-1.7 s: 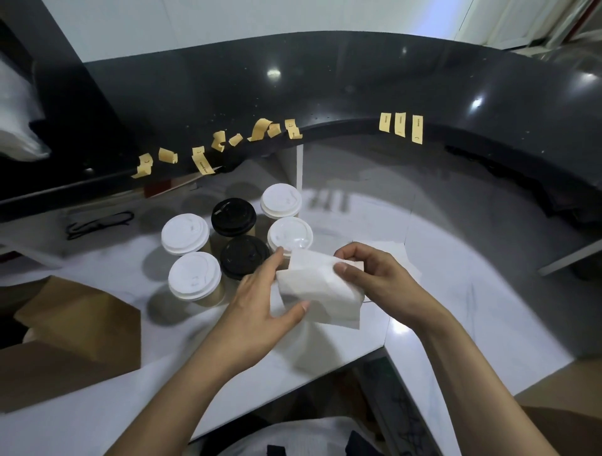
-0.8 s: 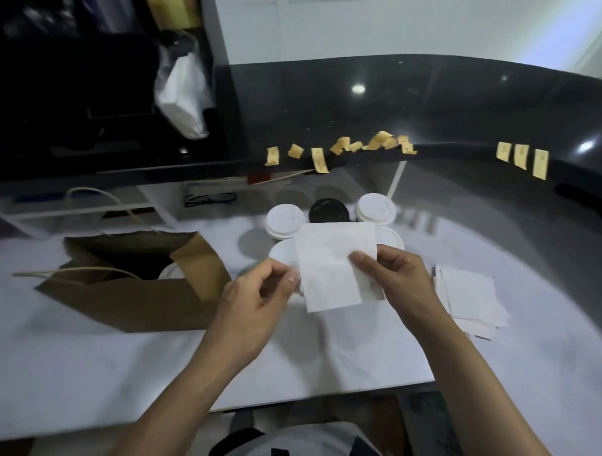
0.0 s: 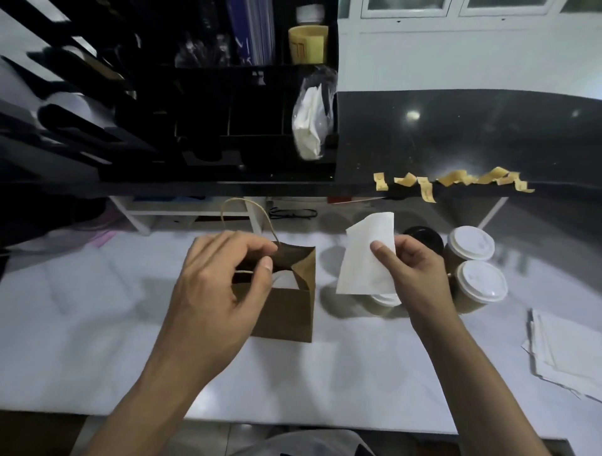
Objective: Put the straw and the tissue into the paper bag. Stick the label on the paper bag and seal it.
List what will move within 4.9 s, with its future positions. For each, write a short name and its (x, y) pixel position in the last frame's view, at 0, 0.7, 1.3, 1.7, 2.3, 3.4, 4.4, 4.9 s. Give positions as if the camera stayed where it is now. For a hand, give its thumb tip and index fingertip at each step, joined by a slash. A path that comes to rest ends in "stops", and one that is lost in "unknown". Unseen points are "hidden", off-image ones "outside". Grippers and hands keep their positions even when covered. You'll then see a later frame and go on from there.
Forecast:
white paper tissue: (368, 256) (313, 245) (242, 245) (239, 270) (244, 267) hidden hidden hidden
brown paper bag with a cup: (277, 296) (257, 294) (258, 295) (259, 296) (263, 292) (260, 290) (264, 292) (266, 293)
left hand: (265, 261)/(272, 254) (217, 268)/(219, 254) (216, 285)/(226, 239) (218, 286)/(225, 241) (205, 261)/(207, 240) (205, 268)/(200, 255) (211, 262)/(218, 260) (210, 263)/(218, 260)
right hand: (375, 244)/(374, 247) (316, 234)/(321, 237) (254, 277)/(251, 272) (244, 291)/(243, 275) (297, 242)/(300, 252) (297, 267)/(296, 259) (368, 187)/(369, 208) (375, 182)/(372, 191)

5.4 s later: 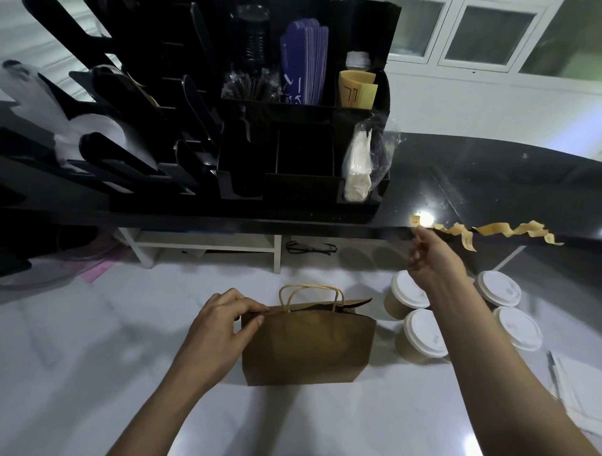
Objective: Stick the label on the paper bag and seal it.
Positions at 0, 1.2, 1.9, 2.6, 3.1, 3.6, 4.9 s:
brown paper bag with a cup: (308, 344) (306, 357) (308, 355) (308, 348) (308, 351) (309, 349) (300, 355)
yellow label sticker: (415, 223) (294, 359) (263, 343) (262, 346) (261, 346) (266, 345) (255, 339)
left hand: (260, 316)/(270, 310) (256, 338)/(262, 333) (254, 341)/(261, 326) (255, 333)/(266, 320) (255, 336)/(266, 324) (262, 337)/(265, 332) (249, 323)/(253, 315)
right hand: (411, 229)/(410, 234) (301, 358)/(294, 361) (267, 340)/(262, 339) (266, 335)/(262, 341) (265, 336)/(269, 359) (269, 345)/(278, 373) (356, 321)/(359, 300)

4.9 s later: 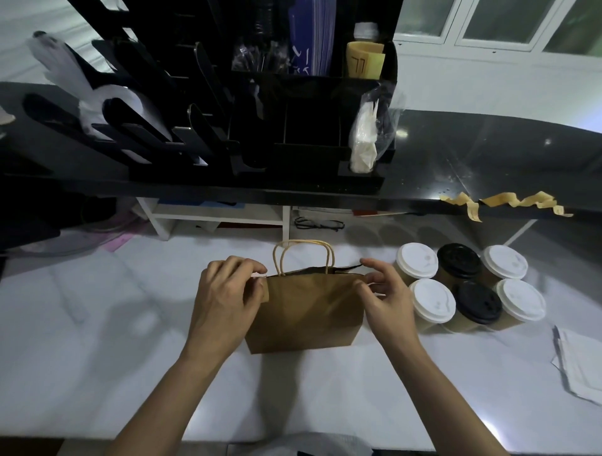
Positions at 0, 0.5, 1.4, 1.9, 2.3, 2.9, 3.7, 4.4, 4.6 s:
brown paper bag with a cup: (305, 310) (306, 306) (306, 295) (308, 294) (307, 296) stops
yellow label sticker: (262, 290) (261, 287) (269, 279) stops
yellow label sticker: (452, 199) (452, 199) (452, 199) (452, 199) (447, 201) (397, 221) (359, 264) (356, 276) (356, 277)
left hand: (257, 280)/(261, 273) (314, 293)/(319, 272) (344, 276)/(337, 232) (342, 279)/(340, 240) (342, 282)/(340, 253) (341, 276)/(341, 255) (342, 279)/(341, 268) (346, 271)/(356, 267) (346, 272)/(356, 264)
right hand: (358, 282)/(361, 263) (359, 278)/(362, 266) (364, 272)/(366, 264) (455, 214)/(431, 220) (437, 205)/(434, 207) (400, 228)/(391, 230) (363, 269)/(378, 270) (358, 272)/(376, 277) (357, 273)/(374, 271)

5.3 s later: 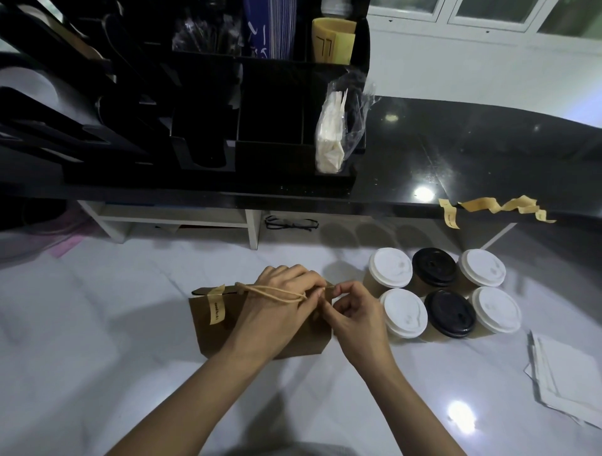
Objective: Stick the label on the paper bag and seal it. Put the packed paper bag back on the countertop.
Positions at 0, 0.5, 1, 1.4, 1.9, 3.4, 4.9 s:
brown paper bag with a cup: (262, 322) (260, 322) (258, 322) (260, 327) (261, 326) (255, 324) (414, 436)
yellow label sticker: (216, 306) (215, 305) (211, 303) (211, 305) (214, 304) (211, 294) (385, 335)
yellow label sticker: (323, 295) (322, 295) (312, 293) (308, 298) (310, 298) (305, 298) outside
left hand: (319, 290)/(325, 287) (319, 291)/(321, 290) (298, 298)/(298, 254) (200, 297)/(204, 281) (218, 313)/(222, 290) (214, 335)/(196, 304) (359, 442)/(345, 348)
right hand: (318, 298)/(331, 298) (319, 300)/(328, 302) (312, 298)/(323, 301) (311, 300)/(324, 302) (312, 304)/(325, 307) (291, 342)/(313, 310) outside

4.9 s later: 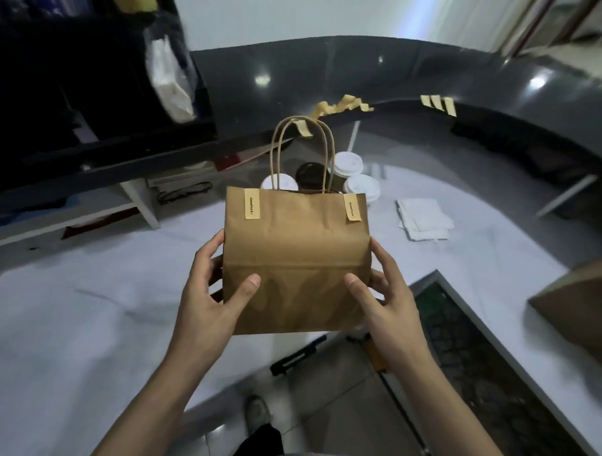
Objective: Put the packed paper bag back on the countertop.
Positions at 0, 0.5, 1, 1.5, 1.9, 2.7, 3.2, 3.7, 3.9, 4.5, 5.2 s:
brown paper bag with a cup: (296, 260) outside hidden hidden hidden hidden hidden hidden hidden hidden hidden
yellow label sticker: (252, 204) (534, 292) outside outside hidden hidden hidden hidden hidden hidden hidden
yellow label sticker: (352, 208) outside outside hidden hidden hidden hidden hidden hidden hidden hidden
left hand: (260, 279)/(231, 230) (437, 347)/(404, 273) outside outside outside outside unknown
right hand: (358, 277)/(377, 236) (550, 379)/(572, 330) outside outside outside unknown

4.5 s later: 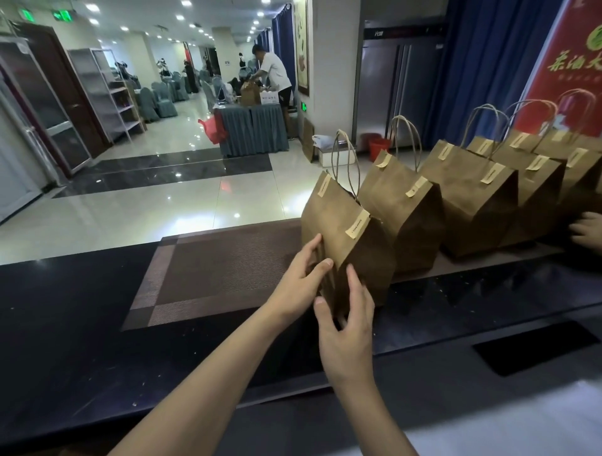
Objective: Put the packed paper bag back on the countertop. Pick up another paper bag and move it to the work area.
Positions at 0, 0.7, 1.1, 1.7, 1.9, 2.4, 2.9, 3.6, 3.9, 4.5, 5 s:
brown paper bag with a cup: (347, 244) (347, 224) (350, 223) (277, 302) (277, 302) hidden hidden hidden hidden hidden hidden
yellow label sticker: (324, 185) (328, 172) (330, 173) (311, 184) hidden hidden hidden hidden hidden hidden hidden
yellow label sticker: (358, 224) (353, 201) (355, 202) (345, 210) hidden hidden hidden hidden hidden hidden hidden
left hand: (330, 259)/(320, 233) (318, 238)/(329, 232) (311, 245)/(321, 239) (183, 368)/(213, 337) outside/(129, 410) outside outside outside outside outside unknown
right hand: (317, 298)/(347, 263) (343, 257)/(350, 237) (349, 259)/(354, 239) (256, 306)/(252, 283) (181, 341)/(170, 319) (50, 437)/(24, 439) outside outside outside outside outside

